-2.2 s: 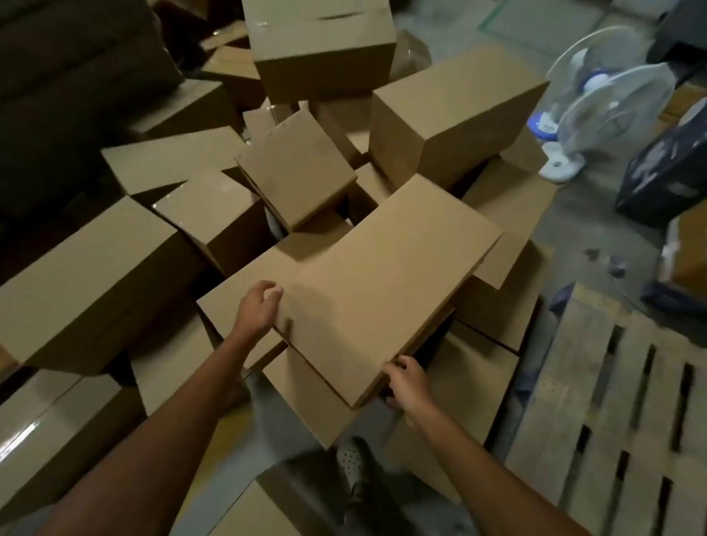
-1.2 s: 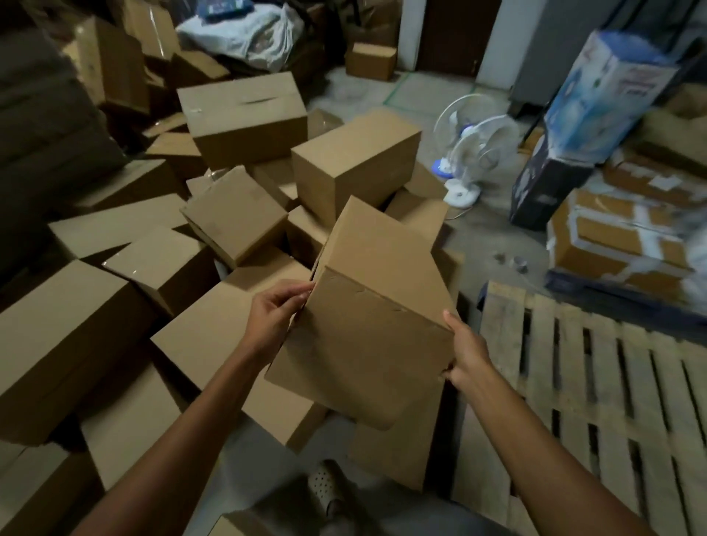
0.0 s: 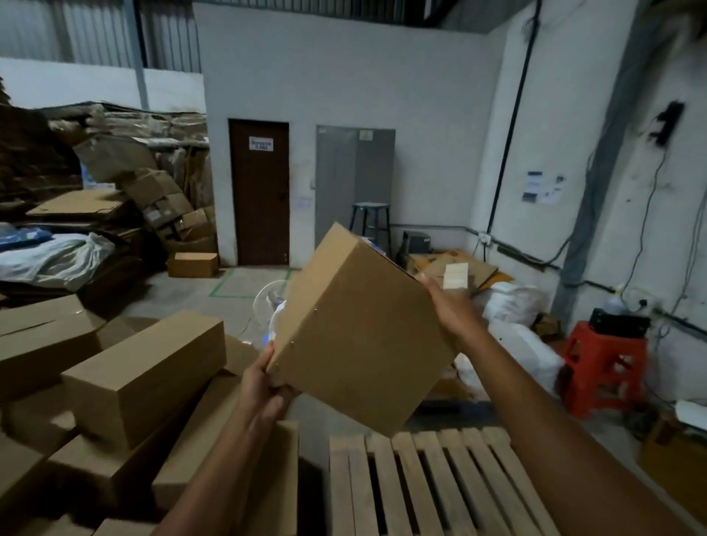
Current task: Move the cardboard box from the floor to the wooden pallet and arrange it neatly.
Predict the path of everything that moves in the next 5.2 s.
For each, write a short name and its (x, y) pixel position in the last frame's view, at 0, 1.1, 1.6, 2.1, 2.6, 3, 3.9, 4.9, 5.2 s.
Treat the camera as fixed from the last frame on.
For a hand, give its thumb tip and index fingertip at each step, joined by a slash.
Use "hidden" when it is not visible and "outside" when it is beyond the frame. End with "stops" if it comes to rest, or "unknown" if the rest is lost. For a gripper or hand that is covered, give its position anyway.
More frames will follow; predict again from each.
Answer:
long brown cardboard box: (362, 329) (411, 419) (368, 436) (355, 467) (354, 464) (356, 464) (361, 474) stops
left hand: (275, 349)/(290, 342) (390, 382)/(388, 392) (347, 462)/(345, 452) (332, 494)/(330, 489) (331, 489)/(328, 485) (342, 469)/(332, 465) (313, 502)/(306, 488) outside outside
right hand: (418, 273)/(441, 292) (460, 383)/(456, 381) (401, 465)/(410, 458) (384, 499)/(394, 488) (383, 495)/(397, 478) (382, 474)/(397, 465) (384, 490)/(386, 472) outside outside

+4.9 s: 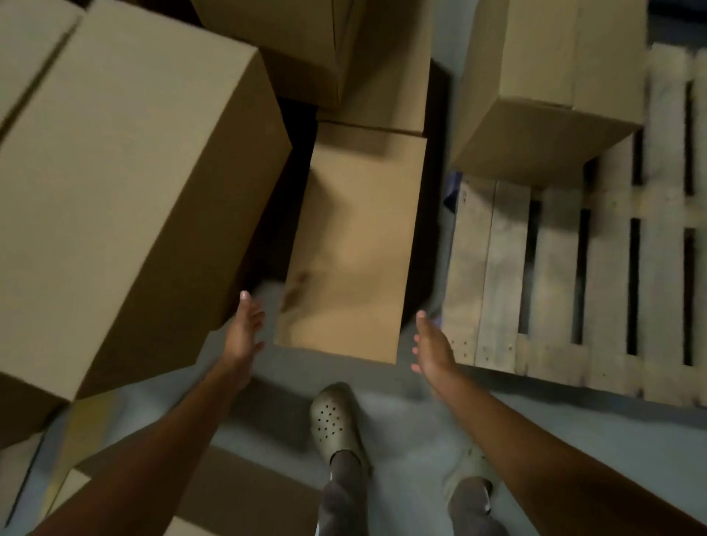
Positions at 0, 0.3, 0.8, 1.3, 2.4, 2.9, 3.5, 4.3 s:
long brown cardboard box: (353, 243) (353, 243) (361, 316) (336, 211) hidden hidden hidden outside
left hand: (242, 293)/(260, 302) (272, 301)/(284, 310) (219, 271)/(253, 257) unknown
right hand: (420, 311)/(415, 322) (403, 311)/(395, 332) (447, 250)/(461, 244) unknown

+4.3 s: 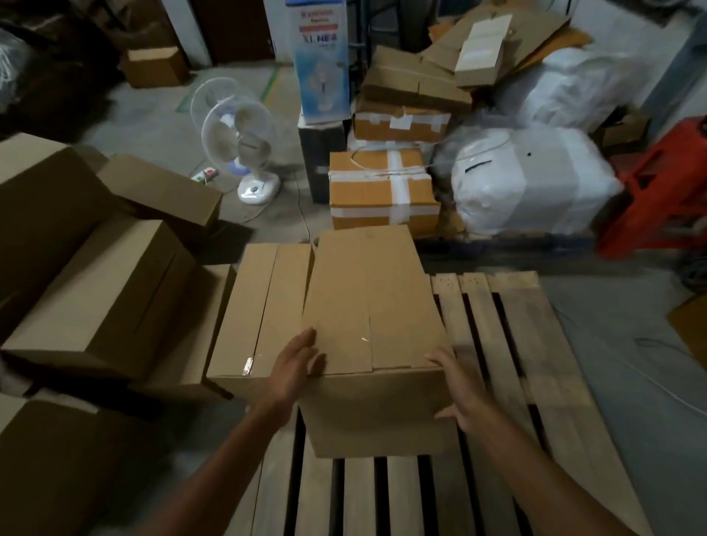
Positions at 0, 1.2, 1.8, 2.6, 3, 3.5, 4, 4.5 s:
long brown cardboard box: (373, 337) (353, 306) (353, 307) (351, 315) stops
left hand: (315, 341)/(317, 328) (306, 380)/(294, 349) (305, 381)/(301, 353) (305, 376)/(300, 353) (300, 341)/(289, 309) (153, 418)/(159, 336) unknown
right hand: (425, 354)/(429, 356) (360, 361)/(386, 340) (362, 367)/(386, 342) (348, 377)/(360, 351) (338, 342)/(357, 311) (266, 445)/(339, 354) unknown

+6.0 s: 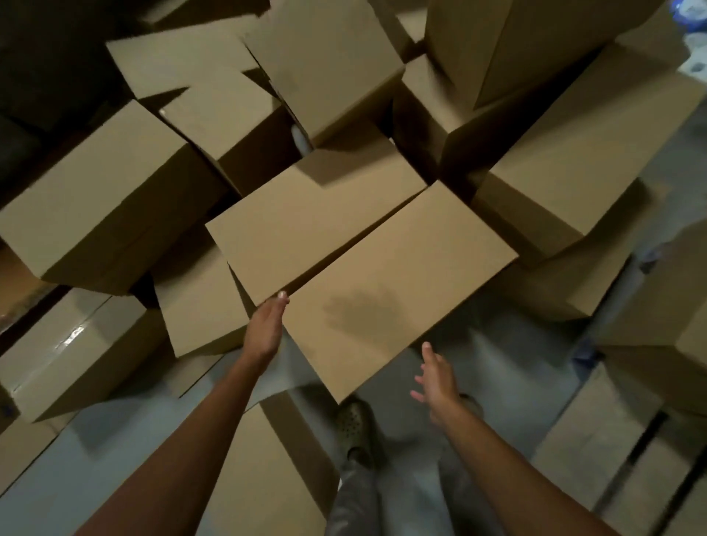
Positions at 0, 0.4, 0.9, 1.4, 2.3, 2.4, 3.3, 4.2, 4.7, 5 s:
long brown cardboard box: (398, 287) (406, 285) (395, 292) (398, 391) hidden hidden hidden hidden outside outside
left hand: (282, 288)/(293, 301) (292, 297)/(287, 298) (290, 287)/(299, 292) (349, 326)/(370, 259) unknown
right hand: (425, 345)/(431, 355) (368, 360)/(360, 373) (401, 368)/(400, 372) (555, 504)/(576, 476) unknown

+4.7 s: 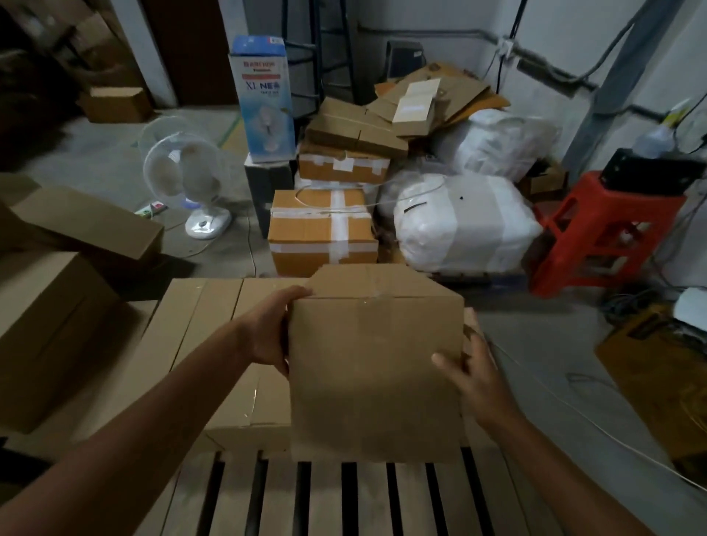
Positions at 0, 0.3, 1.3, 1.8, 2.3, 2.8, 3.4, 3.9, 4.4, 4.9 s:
long brown cardboard box: (376, 365) (373, 335) (352, 353) stops
left hand: (315, 294)/(315, 317) (331, 354)/(330, 354) (329, 433)/(306, 389) (328, 421)/(308, 396) (328, 422)/(314, 385) (330, 355)/(315, 318) (237, 466)/(203, 321) unknown
right hand: (422, 353)/(442, 326) (423, 344)/(427, 353) (384, 404)/(395, 388) (354, 405)/(370, 383) (355, 411)/(354, 391) (359, 351)/(374, 322) outside/(463, 362) unknown

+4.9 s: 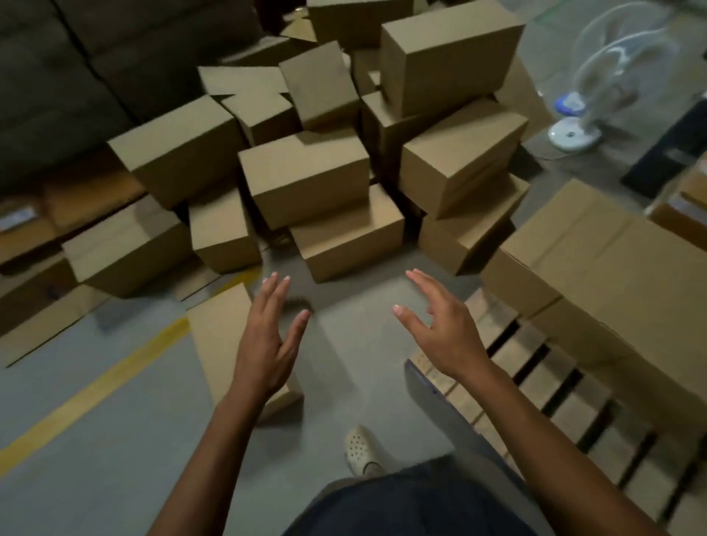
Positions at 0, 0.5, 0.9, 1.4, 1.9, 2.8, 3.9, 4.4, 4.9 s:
long brown cardboard box: (306, 175) (306, 175) (306, 175) (306, 175) (306, 175) (306, 178) (489, 87) (667, 172) outside
left hand: (305, 311)/(286, 275) (268, 163)/(250, 148) (260, 112)/(244, 100) (212, 106)/(217, 115) (242, 137)/(243, 139) (261, 112)/(275, 103) outside/(432, 5) (635, 19)/outside outside
right hand: (395, 304)/(406, 269) (337, 158)/(348, 136) (313, 95)/(324, 86) (287, 126)/(289, 143) (281, 170)/(274, 187) (337, 140)/(357, 148) (518, 73)/(515, 78) outside outside

